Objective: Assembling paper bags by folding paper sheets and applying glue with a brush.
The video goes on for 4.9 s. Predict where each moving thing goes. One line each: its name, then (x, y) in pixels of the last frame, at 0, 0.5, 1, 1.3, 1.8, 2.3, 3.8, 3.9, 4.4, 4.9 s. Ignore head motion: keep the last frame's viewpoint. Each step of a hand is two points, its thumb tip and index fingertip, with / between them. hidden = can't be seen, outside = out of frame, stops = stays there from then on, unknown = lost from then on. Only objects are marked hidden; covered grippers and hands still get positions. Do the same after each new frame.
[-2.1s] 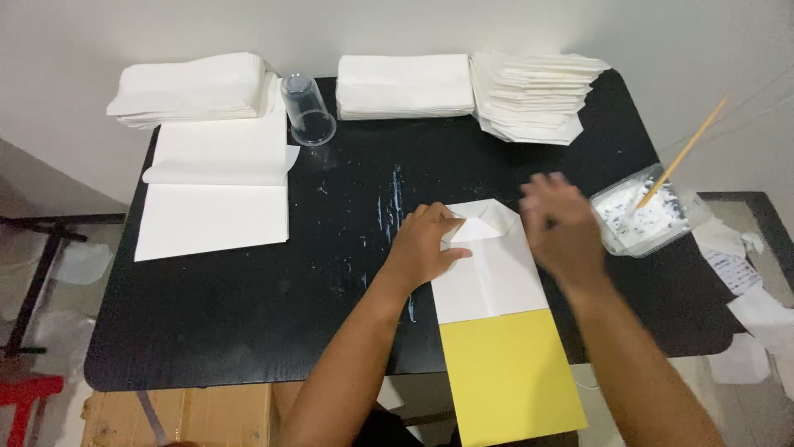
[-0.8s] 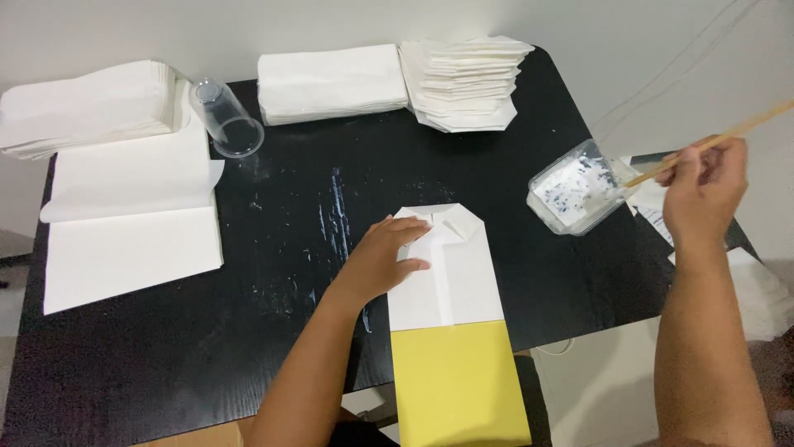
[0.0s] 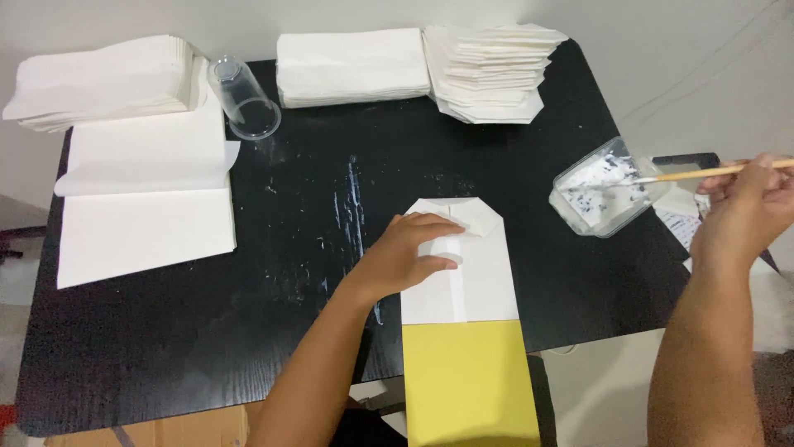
long wooden glue brush: (701, 173) (581, 179) (551, 197) (556, 202) (558, 204) (566, 212) (553, 206) (549, 210) (570, 211) (584, 208)
left hand: (454, 264)/(462, 233) (435, 284)/(449, 261) (412, 256)/(415, 234) (414, 258)/(420, 231) stops
right hand: (764, 161)/(759, 165) (559, 183)/(566, 178) (527, 205)/(531, 197) (531, 210)/(534, 203) (530, 214)/(534, 209) (536, 220)/(536, 220) (527, 212)/(536, 207) (521, 214)/(529, 212) (552, 209)/(556, 210) (568, 202)/(577, 202)

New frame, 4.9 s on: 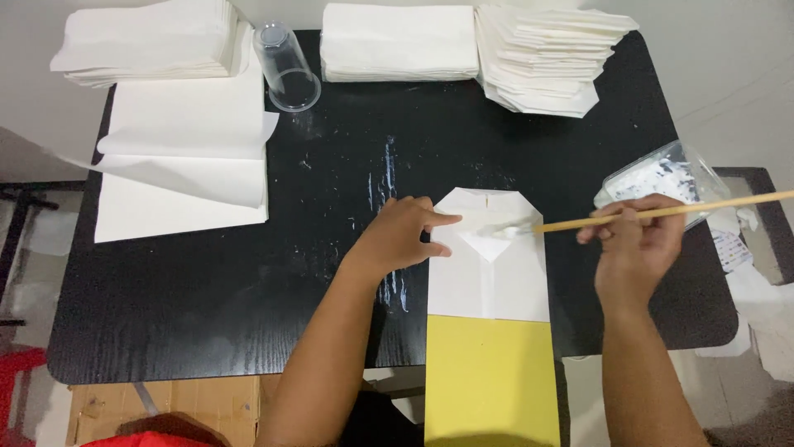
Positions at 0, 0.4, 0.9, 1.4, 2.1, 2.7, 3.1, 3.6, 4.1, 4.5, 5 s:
long wooden glue brush: (645, 214) (606, 219) (599, 210) (619, 212) (655, 202) (748, 143) (705, 135) (698, 146) stops
left hand: (446, 252)/(459, 219) (445, 254)/(455, 221) (445, 252)/(455, 219) (445, 253)/(458, 219) (445, 252)/(458, 219) (448, 251)/(461, 217) (460, 250)/(466, 221) (468, 239)/(473, 225) (468, 227)/(484, 217) (468, 246)/(471, 232) (471, 247)/(465, 228)
right hand: (623, 206)/(635, 206) (566, 221)/(575, 216) (570, 210)/(579, 204) (603, 208)/(610, 207) (635, 200)/(645, 196) (722, 152)/(749, 128) (689, 146)/(704, 123) (507, 245)/(509, 200) (513, 232)/(511, 218) (510, 248)/(509, 229) (510, 252)/(512, 220)

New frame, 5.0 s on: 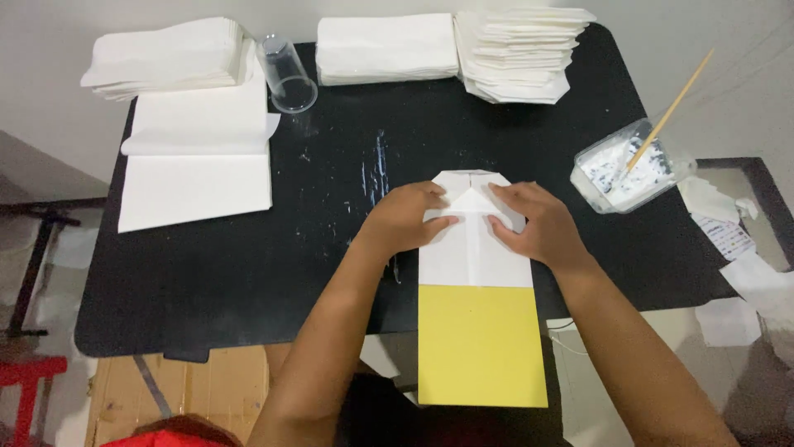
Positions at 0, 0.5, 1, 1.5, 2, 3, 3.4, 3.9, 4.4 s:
white paper bag with yellow card insert: (474, 253) (474, 266) (476, 256) (478, 260) (478, 268) stops
left hand: (453, 218)/(449, 204) (517, 410)/(522, 345) (414, 419)/(361, 377) (384, 396)/(332, 367) (500, 265)/(471, 218) (424, 279)/(486, 253) (413, 289)/(482, 257) (486, 300)/(472, 257) (489, 242)/(473, 207)
right hand: (490, 221)/(489, 192) (488, 224)/(486, 190) (491, 227)/(491, 193) (494, 231)/(495, 197) (497, 220)/(486, 197) (516, 214)/(495, 196) (515, 215)/(495, 196) (512, 214)/(495, 196) (501, 225)/(492, 211)

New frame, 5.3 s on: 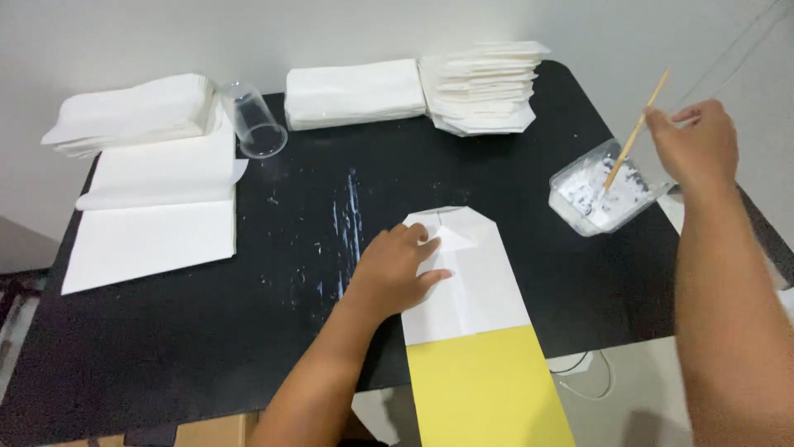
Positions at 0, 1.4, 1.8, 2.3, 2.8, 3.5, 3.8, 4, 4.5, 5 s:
long wooden glue brush: (635, 133) (703, 135) (660, 145) (515, 113) (492, 128) (498, 136) (502, 137) (505, 132) (510, 134) (517, 136)
left hand: (447, 275)/(435, 242) (459, 265)/(446, 228) (469, 256)/(453, 215) (474, 270)/(452, 219) (473, 268)/(454, 220) (472, 268)/(451, 218) stops
right hand: (649, 107)/(678, 124) (756, 110)/(744, 114) (707, 133)/(715, 115) (487, 122)/(492, 116) (466, 139)/(471, 133) (479, 138)/(486, 133) (488, 131)/(493, 130) (479, 136)/(484, 132) (492, 133)/(498, 127) (501, 131)/(506, 122)

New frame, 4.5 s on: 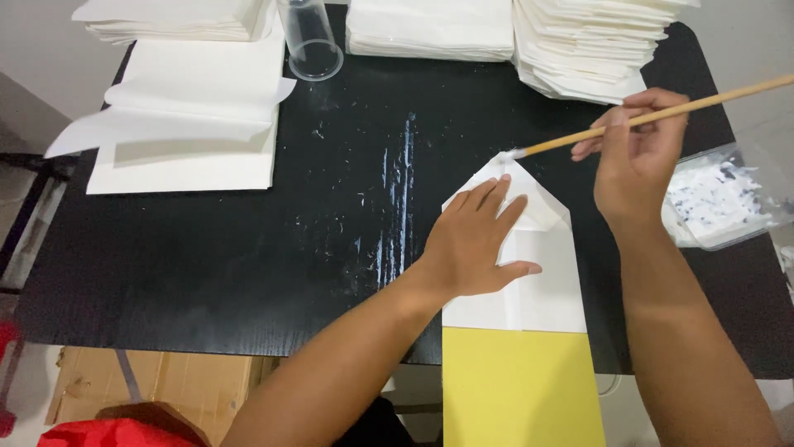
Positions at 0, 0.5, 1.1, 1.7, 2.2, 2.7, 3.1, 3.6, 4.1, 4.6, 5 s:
long wooden glue brush: (651, 117) (660, 121) (662, 131) (674, 132) (682, 136) (693, 135) (705, 138) (786, 146) outside stops
left hand: (537, 266)/(524, 198) (539, 266)/(523, 200) (537, 266)/(524, 199) (537, 266)/(525, 200) (538, 266)/(526, 200) (538, 265)/(525, 200) (539, 265)/(527, 201) (541, 267)/(529, 200) (539, 263)/(527, 195) (529, 244)/(511, 207) (494, 216)/(473, 168)
right hand: (619, 109)/(631, 103) (631, 109)/(645, 99) (617, 123)/(630, 113) (640, 126)/(650, 115) (630, 128)/(642, 119) (644, 143)/(650, 123) (663, 141)/(669, 123) outside (780, 128)/outside (738, 114)/(758, 88) (518, 219)/(531, 147)

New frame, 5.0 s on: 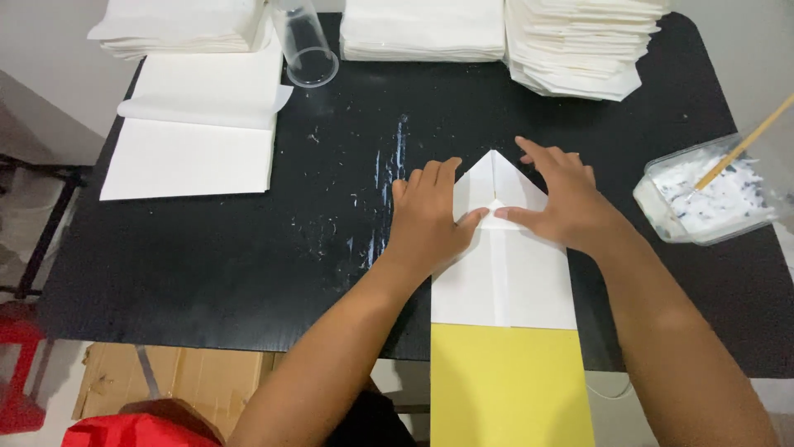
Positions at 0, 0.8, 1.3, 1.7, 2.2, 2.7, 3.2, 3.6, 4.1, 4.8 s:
left hand: (481, 212)/(458, 165) (489, 209)/(479, 140) (479, 185)/(487, 142) (488, 192)/(499, 145) (481, 238)/(495, 184) (486, 241)/(494, 204) (474, 231)/(480, 184) (470, 236)/(468, 184) (473, 208)/(460, 159) (493, 239)/(479, 225)
right hand: (506, 215)/(519, 144) (505, 217)/(515, 139) (513, 199)/(516, 138) (513, 199)/(514, 145) (513, 201)/(508, 181) (509, 224)/(508, 210) (510, 221)/(507, 198) (510, 223)/(507, 198) (511, 221)/(510, 196) (514, 220)/(520, 175)

